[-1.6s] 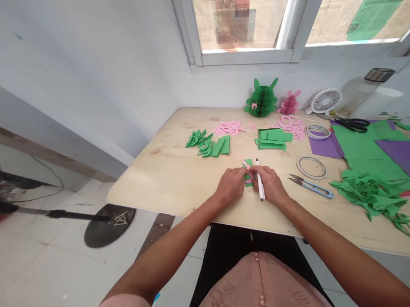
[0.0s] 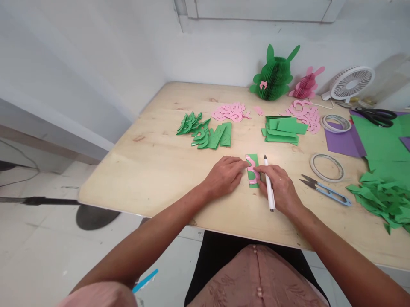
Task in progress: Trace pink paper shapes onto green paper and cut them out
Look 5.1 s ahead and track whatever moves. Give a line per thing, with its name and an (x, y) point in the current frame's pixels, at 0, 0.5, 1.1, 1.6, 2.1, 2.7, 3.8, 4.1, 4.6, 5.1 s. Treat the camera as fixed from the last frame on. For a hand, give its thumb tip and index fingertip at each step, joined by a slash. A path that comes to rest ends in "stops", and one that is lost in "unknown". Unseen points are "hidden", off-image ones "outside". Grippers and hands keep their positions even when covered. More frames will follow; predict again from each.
left hand: (239, 173)/(250, 168) (240, 172)/(249, 167) (239, 183)/(252, 178) (241, 194)/(254, 183) (238, 188)/(247, 178) (240, 193)/(247, 180) (240, 198)/(251, 185) stops

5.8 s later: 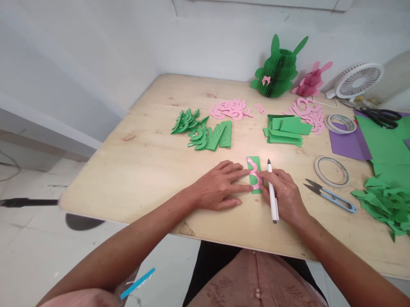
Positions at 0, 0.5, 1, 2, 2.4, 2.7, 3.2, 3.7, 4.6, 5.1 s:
white marker pen: (272, 192) (295, 186) (290, 185) (281, 190) (290, 187) (286, 187) (286, 189) (281, 191) stops
right hand: (263, 184)/(255, 177) (278, 174)/(273, 160) (268, 174)/(263, 170) (264, 177)/(259, 170) (267, 176)/(263, 172) (261, 179)/(262, 178) (261, 180)/(261, 179) (262, 177)/(259, 171) stops

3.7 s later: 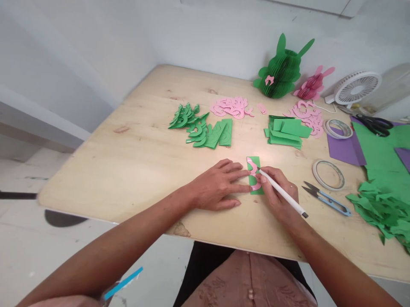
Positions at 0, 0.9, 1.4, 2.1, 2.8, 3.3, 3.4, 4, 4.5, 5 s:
white marker pen: (282, 193) (280, 194) (280, 194) (280, 194) (280, 193) (291, 190) (291, 189) (283, 187) stops
right hand: (262, 178)/(259, 172) (263, 179)/(259, 173) (263, 179)/(259, 173) (263, 179)/(259, 173) (263, 179)/(259, 173) (267, 178)/(262, 174) (266, 178)/(262, 176) (259, 178)/(259, 181) stops

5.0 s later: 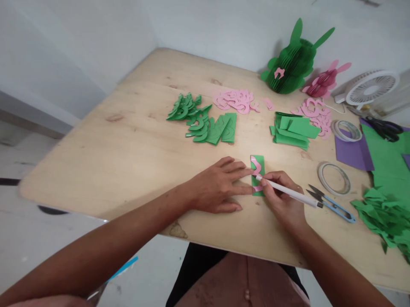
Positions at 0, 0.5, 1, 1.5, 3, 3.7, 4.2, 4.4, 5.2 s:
white marker pen: (288, 192) (289, 193) (290, 193) (291, 193) (295, 193) (295, 193) (296, 195) stops
right hand: (263, 181)/(263, 182) (263, 181)/(263, 182) (264, 180)/(265, 183) (266, 181)/(266, 184) (269, 182)/(269, 185) (269, 182)/(270, 186) (270, 183)/(270, 186) (270, 183)/(270, 187) (272, 185)/(272, 189)

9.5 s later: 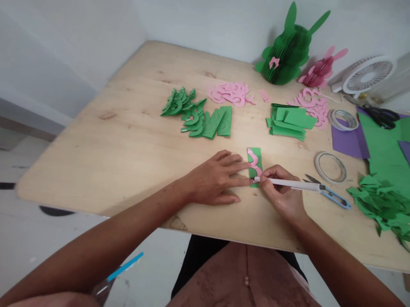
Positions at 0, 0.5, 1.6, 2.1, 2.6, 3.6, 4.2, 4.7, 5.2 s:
white marker pen: (290, 183) (289, 183) (292, 183) (294, 182) (296, 181) (296, 183) (299, 182) (293, 181) (289, 182)

